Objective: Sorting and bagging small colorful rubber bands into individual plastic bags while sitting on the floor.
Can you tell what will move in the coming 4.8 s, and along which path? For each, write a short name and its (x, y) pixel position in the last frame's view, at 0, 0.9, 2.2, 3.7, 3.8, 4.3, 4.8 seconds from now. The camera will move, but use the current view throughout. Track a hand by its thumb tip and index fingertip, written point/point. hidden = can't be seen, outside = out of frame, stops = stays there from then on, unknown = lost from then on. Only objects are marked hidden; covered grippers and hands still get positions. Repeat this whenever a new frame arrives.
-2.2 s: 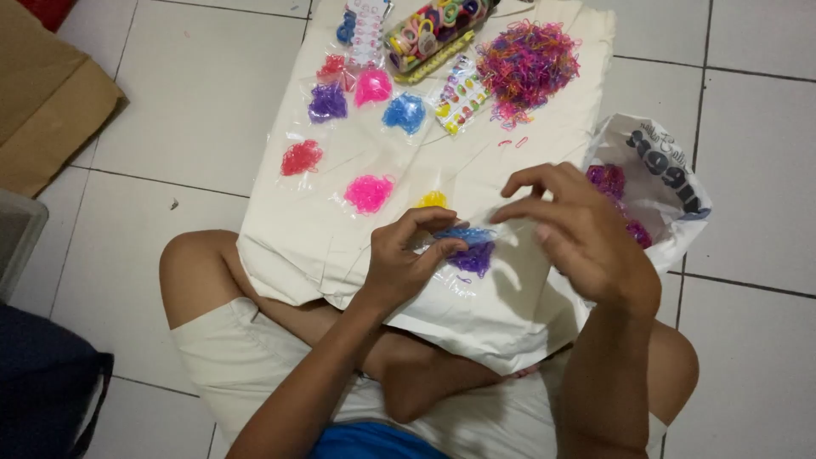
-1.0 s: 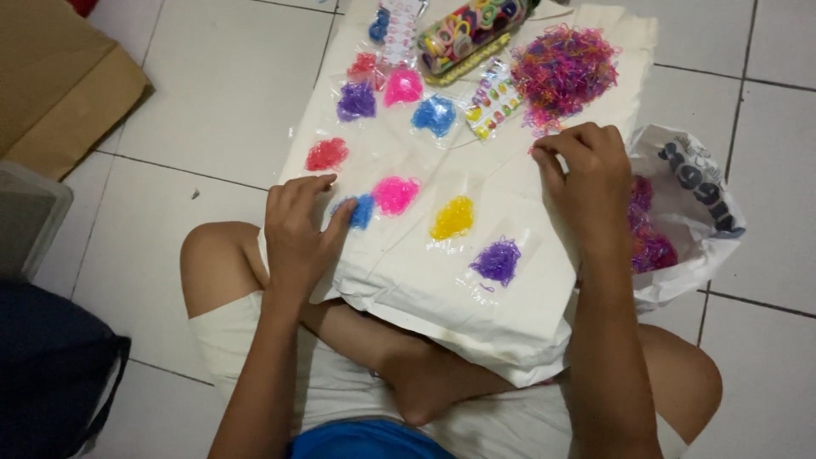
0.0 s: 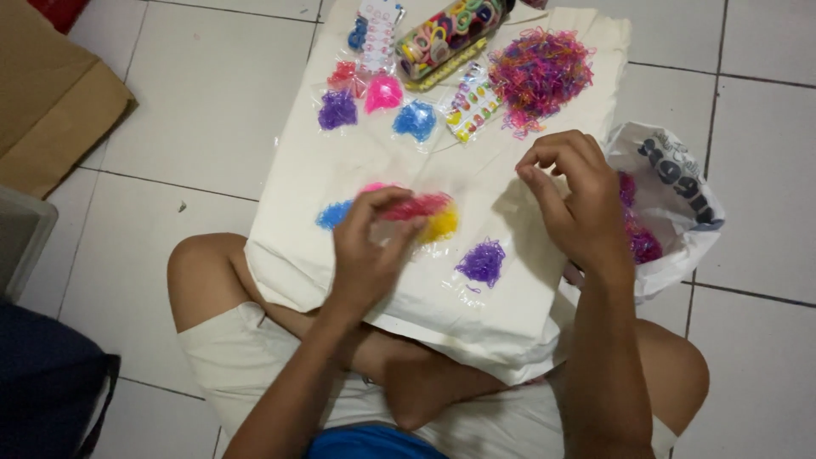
small bag of red rubber bands: (416, 207) (468, 243) (458, 255) (324, 172) stops
left hand: (426, 218)/(408, 192) (475, 258)/(464, 226) (471, 276)/(472, 235) (342, 165)/(319, 135) (340, 167)/(321, 136) (343, 159)/(321, 133) (340, 157)/(320, 135)
right hand: (522, 165)/(522, 171) (518, 219)/(514, 220) (471, 288)/(469, 269) (527, 120)/(591, 79) (521, 124)/(593, 80) (532, 120)/(591, 81) (521, 150)/(527, 144)

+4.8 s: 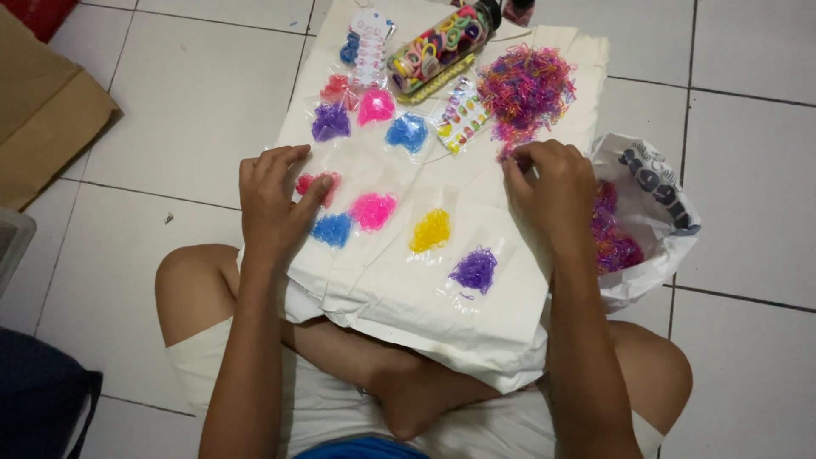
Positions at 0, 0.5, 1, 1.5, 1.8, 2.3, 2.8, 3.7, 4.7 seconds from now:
small clump of mixed-color rubber bands: (510, 148) (503, 161) (497, 166) (497, 168) (498, 167) (498, 166) (498, 164) stops
left hand: (330, 172)/(309, 150) (330, 174)/(308, 151) (328, 172)/(307, 149) (327, 172)/(305, 147) (326, 169)/(304, 147) (326, 170)/(303, 147) (321, 168)/(295, 142) (317, 165)/(292, 140) (445, 233)/(431, 205)
right hand: (507, 165)/(513, 160) (503, 186)/(517, 162) (507, 176)/(508, 168) (511, 177)/(508, 160) (504, 194)/(517, 161) (522, 172)/(521, 153) (521, 166)/(517, 151) (508, 164)/(514, 162) (499, 199)/(496, 195)

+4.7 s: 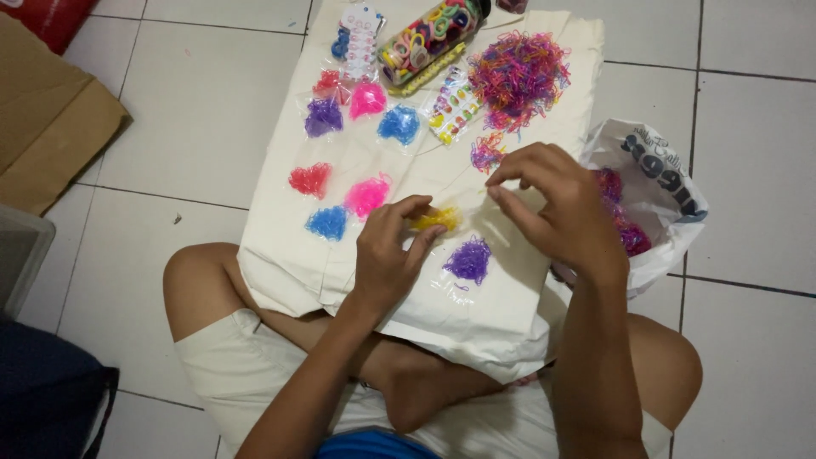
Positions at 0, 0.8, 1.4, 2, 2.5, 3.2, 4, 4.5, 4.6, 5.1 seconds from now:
small bag of yellow rubber bands: (436, 219) (439, 225) (420, 232) (417, 225) (425, 225) stops
left hand: (444, 227)/(428, 199) (443, 234)/(430, 201) (446, 246)/(436, 204) (441, 232)/(419, 183) (442, 231)/(427, 182) (442, 234)/(429, 187) (475, 279)/(464, 219) (476, 277)/(468, 227) stops
right hand: (494, 190)/(491, 186) (465, 215)/(457, 212) (444, 242)/(450, 243) (500, 163)/(507, 148) (516, 155)/(516, 151) (529, 152)/(530, 152) (520, 168)/(523, 164) (518, 209)/(513, 207) (508, 212)/(503, 211) (498, 227)/(497, 232)

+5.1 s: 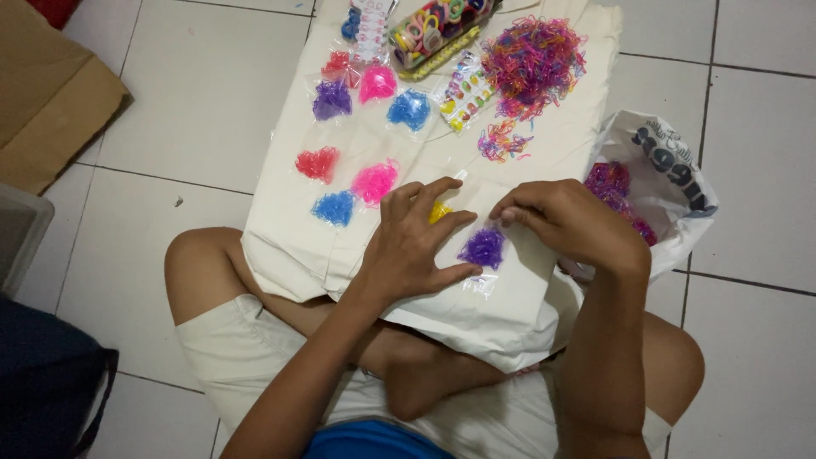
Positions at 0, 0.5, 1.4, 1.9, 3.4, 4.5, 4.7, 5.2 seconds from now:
small bag of purple rubber bands: (483, 247) (478, 219) (501, 275) (450, 253) (485, 102) (236, 195) (266, 216) (410, 187)
left hand: (480, 266)/(475, 220) (474, 256)/(464, 208) (459, 250)/(463, 211) (462, 266)/(462, 239) (483, 117)/(488, 103) (261, 218)/(249, 164) (297, 241)/(273, 175) (422, 215)/(416, 163)
right hand: (506, 217)/(504, 223) (498, 194)/(497, 195) (509, 255)/(519, 259) (470, 238)/(471, 227) (492, 150)/(503, 151) (541, 132)/(531, 119) (506, 127)/(505, 121) (502, 158)/(501, 135)

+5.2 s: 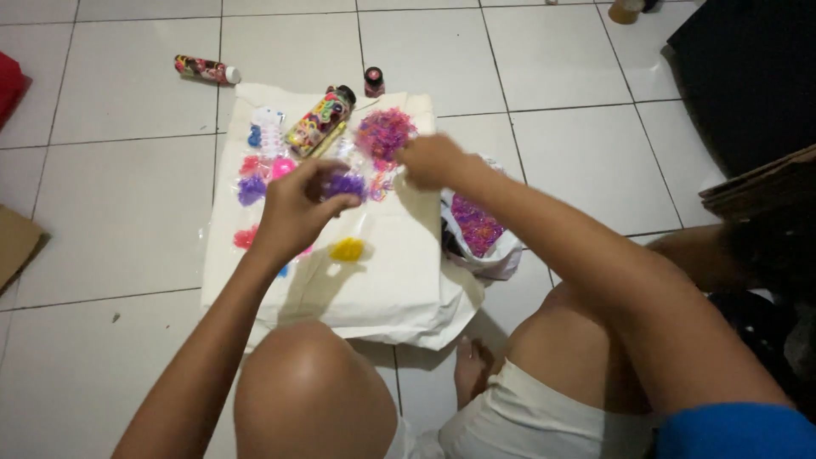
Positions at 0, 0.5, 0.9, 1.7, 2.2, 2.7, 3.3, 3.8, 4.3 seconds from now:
small bag of purple rubber bands: (344, 187) (355, 228) (415, 231) (421, 230) (424, 237) stops
small bag of pink rubber bands: (305, 252) (305, 252) (305, 252) (305, 252) (305, 252) (305, 252) (305, 252) (354, 240) (354, 290)
left hand: (357, 205)/(345, 169) (366, 244)/(358, 214) (420, 246)/(415, 209) (426, 241)/(420, 216) (345, 199)/(321, 179) (297, 219)/(280, 201) (351, 197)/(330, 191) (369, 179)/(361, 164) (399, 192)/(393, 173)
right hand: (412, 176)/(408, 161) (418, 187)/(404, 177) (457, 160)/(440, 156) (444, 181)/(446, 174) (445, 182)/(448, 174) (471, 159)/(471, 156) (471, 202)/(471, 204) (435, 178)/(440, 179) (414, 171)/(417, 166)

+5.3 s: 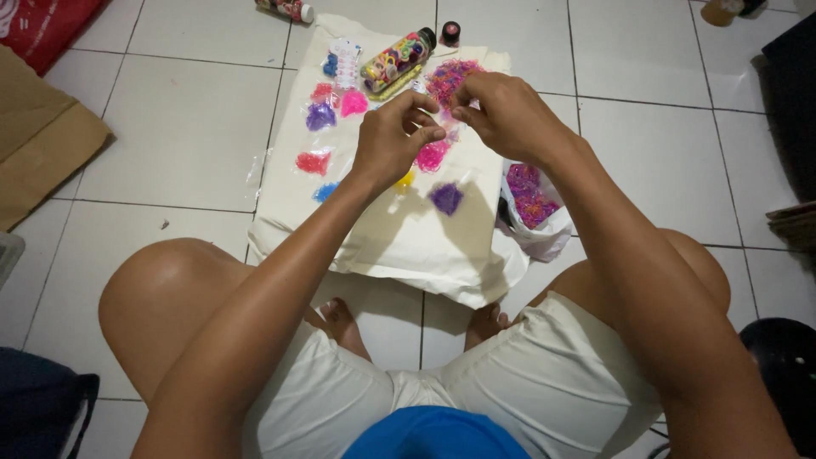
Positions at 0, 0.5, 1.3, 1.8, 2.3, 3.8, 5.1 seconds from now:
small bag of pink rubber bands: (432, 154) (429, 155) (431, 159) (433, 161) (432, 160) (369, 156) (382, 164)
left hand: (439, 136)/(435, 114) (439, 133)/(435, 113) (450, 139)/(444, 119) (449, 141)/(441, 129) (450, 150)/(444, 119) (365, 172)/(363, 138) (369, 173)/(370, 148)
right hand: (460, 115)/(465, 114) (458, 120)/(460, 121) (455, 131)/(453, 129) (454, 132)/(454, 132) (456, 135)/(450, 131) (415, 187)/(393, 176) (465, 131)/(461, 121)

